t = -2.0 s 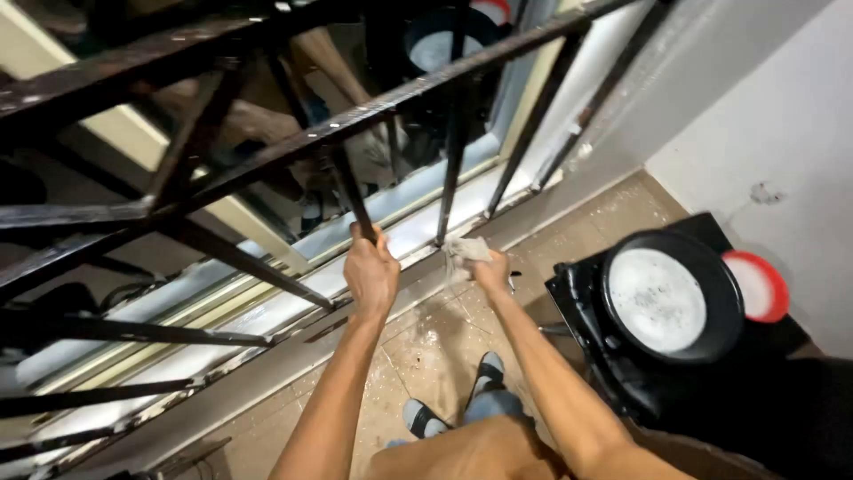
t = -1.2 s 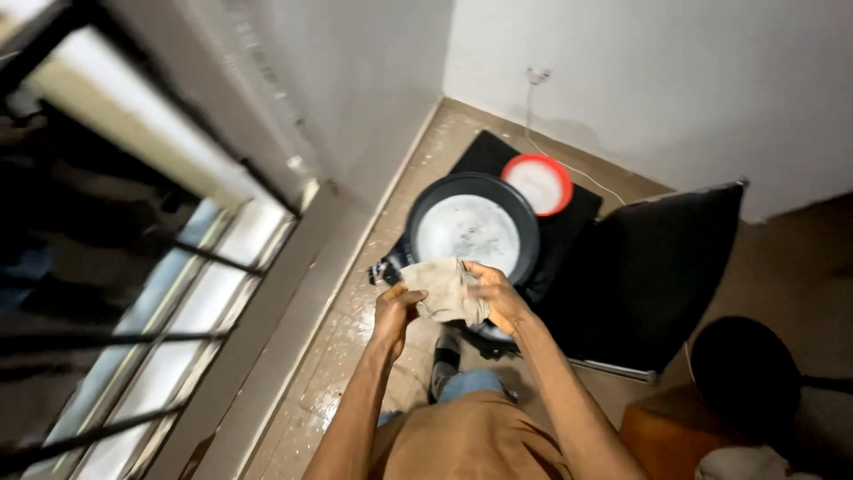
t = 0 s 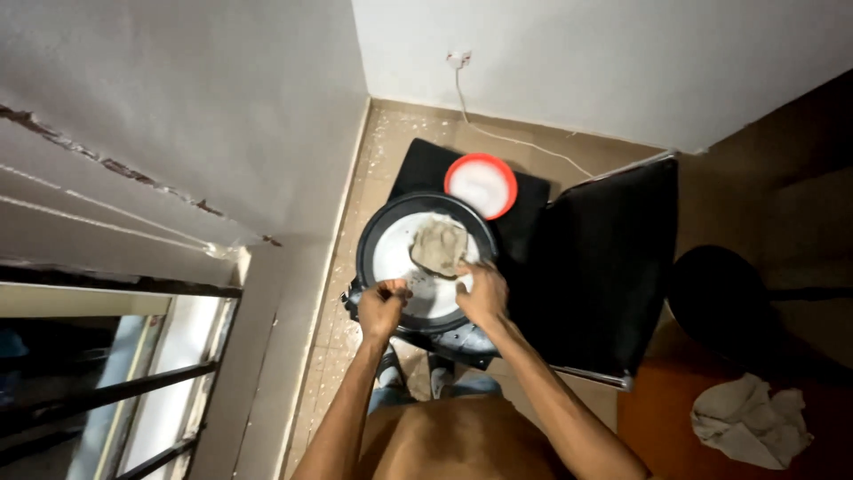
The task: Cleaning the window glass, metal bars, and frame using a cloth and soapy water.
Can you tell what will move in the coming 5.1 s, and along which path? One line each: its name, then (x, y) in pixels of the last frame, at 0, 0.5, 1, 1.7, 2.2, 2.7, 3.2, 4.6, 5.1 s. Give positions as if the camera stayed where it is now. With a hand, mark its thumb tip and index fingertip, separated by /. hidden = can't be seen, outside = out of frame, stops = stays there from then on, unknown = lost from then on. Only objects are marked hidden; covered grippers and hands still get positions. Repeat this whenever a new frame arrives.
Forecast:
small beige cleaning cloth: (439, 248) (435, 241) (430, 246) (429, 211) (423, 207) (427, 213) (430, 210) (414, 211) (411, 212)
left hand: (401, 289)/(403, 287) (395, 282)/(395, 282) (417, 224)/(407, 236) (408, 214)/(408, 207) (406, 206)/(405, 198) (417, 204)/(418, 197) (415, 216)/(418, 206) (410, 217)/(412, 179) (407, 200)/(399, 181)
right hand: (459, 283)/(459, 269) (457, 266)/(455, 264) (446, 226)/(452, 228) (454, 212)/(456, 205) (454, 207)/(450, 201) (457, 210)/(454, 200) (435, 201)/(435, 197) (410, 227)/(407, 215) (424, 207)/(422, 200)

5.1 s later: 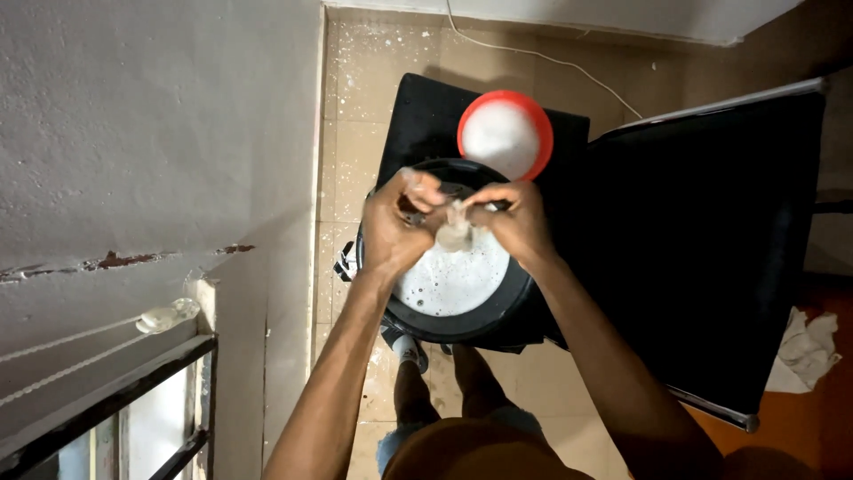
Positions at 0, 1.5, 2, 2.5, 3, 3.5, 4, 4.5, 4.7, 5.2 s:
small beige cleaning cloth: (454, 228) (470, 280) (463, 348) (462, 298) (463, 278) (458, 257) (461, 333) (453, 306) (451, 302) (448, 289)
left hand: (449, 214)/(436, 187) (459, 284)/(451, 264) (441, 323)/(436, 316) (431, 306)/(432, 307) (442, 283)/(437, 284) (438, 307)/(427, 298) (436, 277)/(468, 280) (436, 269)/(449, 269) (449, 275)/(450, 279) (437, 282)/(449, 281)
right hand: (469, 215)/(463, 204) (467, 310)/(467, 260) (464, 342)/(465, 306) (489, 291)/(489, 283) (495, 282)/(486, 266) (467, 310)/(464, 290) (471, 336)/(452, 310) (454, 297)/(455, 295) (448, 290)/(455, 303) (443, 305)/(463, 271)

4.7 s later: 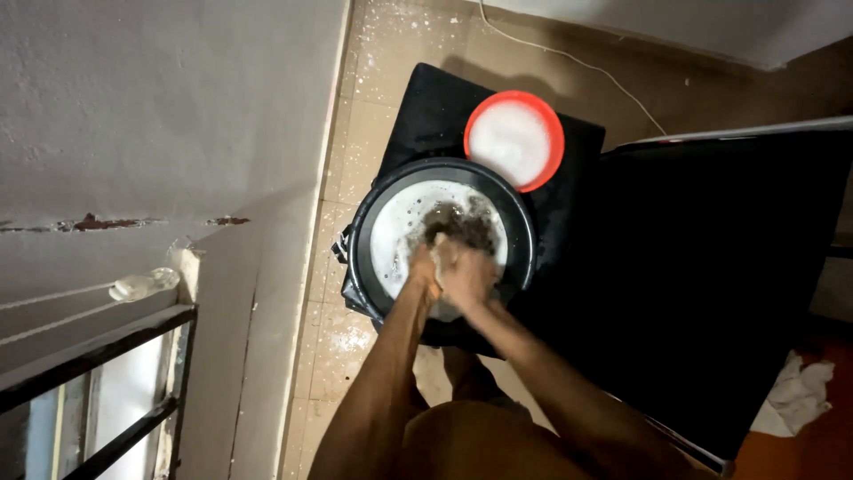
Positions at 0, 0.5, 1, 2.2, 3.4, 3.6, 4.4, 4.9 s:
small beige cleaning cloth: (440, 264) (439, 251) (443, 241) (434, 247) (440, 247) (438, 248) (438, 251) (440, 263)
left hand: (442, 238)/(444, 243) (430, 245)/(444, 246) (386, 237)/(398, 229) (433, 226)/(446, 225) (433, 251)/(414, 224) (439, 271)/(417, 228) (430, 258)/(422, 254) (427, 264)/(448, 253)
right hand: (433, 248)/(440, 262) (428, 263)/(452, 230) (472, 210)/(486, 220) (419, 272)/(414, 265) (448, 254)/(456, 222) (452, 257)/(462, 233) (454, 255)/(459, 241) (460, 260)/(453, 244)

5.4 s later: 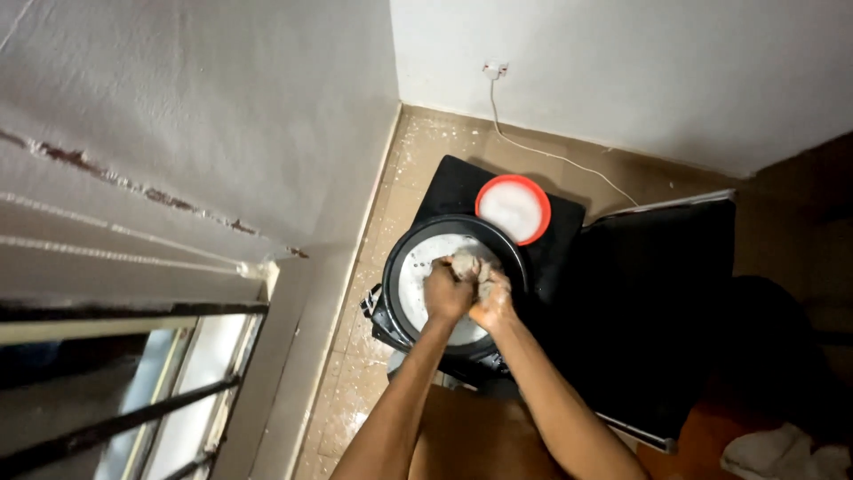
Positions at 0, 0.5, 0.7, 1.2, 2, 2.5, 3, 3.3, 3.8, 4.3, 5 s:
small beige cleaning cloth: (469, 269) (472, 281) (471, 275) (471, 270) (456, 294) (431, 294) (373, 333) (332, 375) (306, 422) (240, 474) outside
left hand: (474, 268)/(452, 264) (470, 286)/(468, 278) (477, 296)/(474, 289) (476, 287)/(471, 266) (445, 325)/(445, 312) (427, 342)/(420, 332) (351, 341)/(361, 331) (272, 391)/(314, 366) (307, 478)/(297, 454) outside outside
right hand: (491, 267)/(469, 256) (468, 265)/(452, 266) (474, 262)/(456, 260) (479, 230)/(468, 256) (476, 234)/(469, 250) (441, 279)/(420, 274) (377, 317)/(359, 314) (332, 331)/(322, 340) (266, 379)/(266, 363) (226, 431)/(211, 422) outside/(186, 474)

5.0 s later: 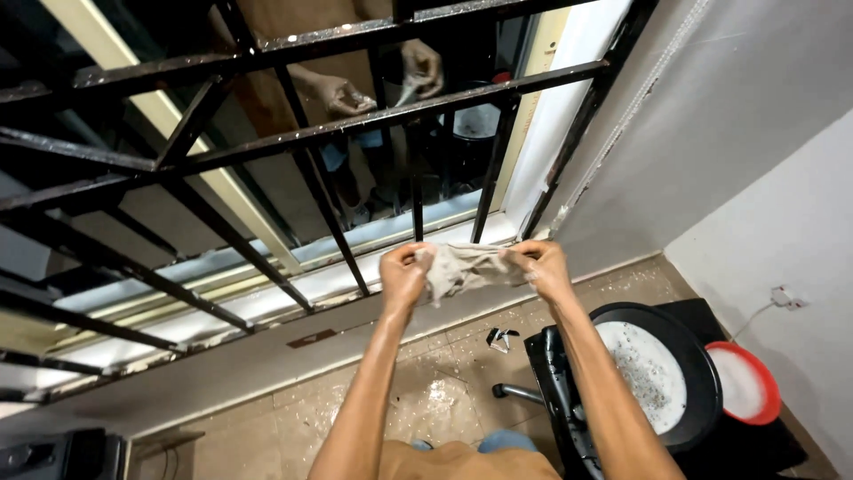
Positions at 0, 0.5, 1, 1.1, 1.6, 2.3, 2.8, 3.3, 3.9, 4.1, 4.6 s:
small beige cleaning cloth: (467, 268) (490, 247) (505, 115) (496, 112) (510, 103) (507, 113) (510, 108) (517, 104) (512, 109) (515, 103) (509, 119)
left hand: (431, 256)/(429, 247) (487, 213)/(488, 224) (474, 129)/(477, 115) (463, 115)/(467, 106) (428, 66)/(414, 84) stops
right hand: (506, 255)/(506, 254) (495, 234)/(481, 230) (519, 121)/(524, 98) (487, 112)/(499, 94) (509, 109)/(513, 99) (515, 120)/(515, 98) (499, 120)/(493, 84) (484, 78)/(500, 96) (493, 122)/(503, 111) (478, 87)/(493, 93) (473, 124)/(487, 120)

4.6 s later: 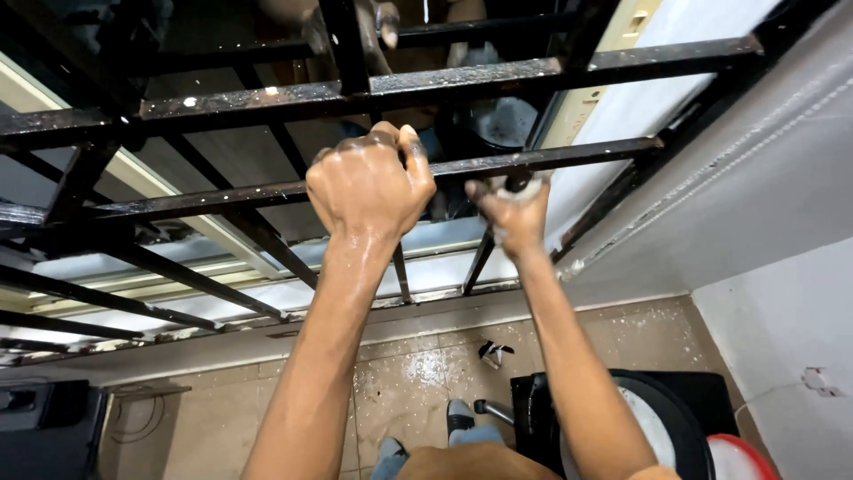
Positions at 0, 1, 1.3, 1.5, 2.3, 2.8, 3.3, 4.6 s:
small beige cleaning cloth: (518, 189) (522, 175) (507, 208) (486, 253) (472, 279) (466, 295) stops
right hand: (471, 187)/(489, 186) (484, 164)/(512, 148) (469, 201)/(488, 196) (460, 250)/(481, 248) (459, 277)/(480, 274) (453, 288)/(458, 287) (455, 296)/(459, 284) (460, 294)/(468, 275)

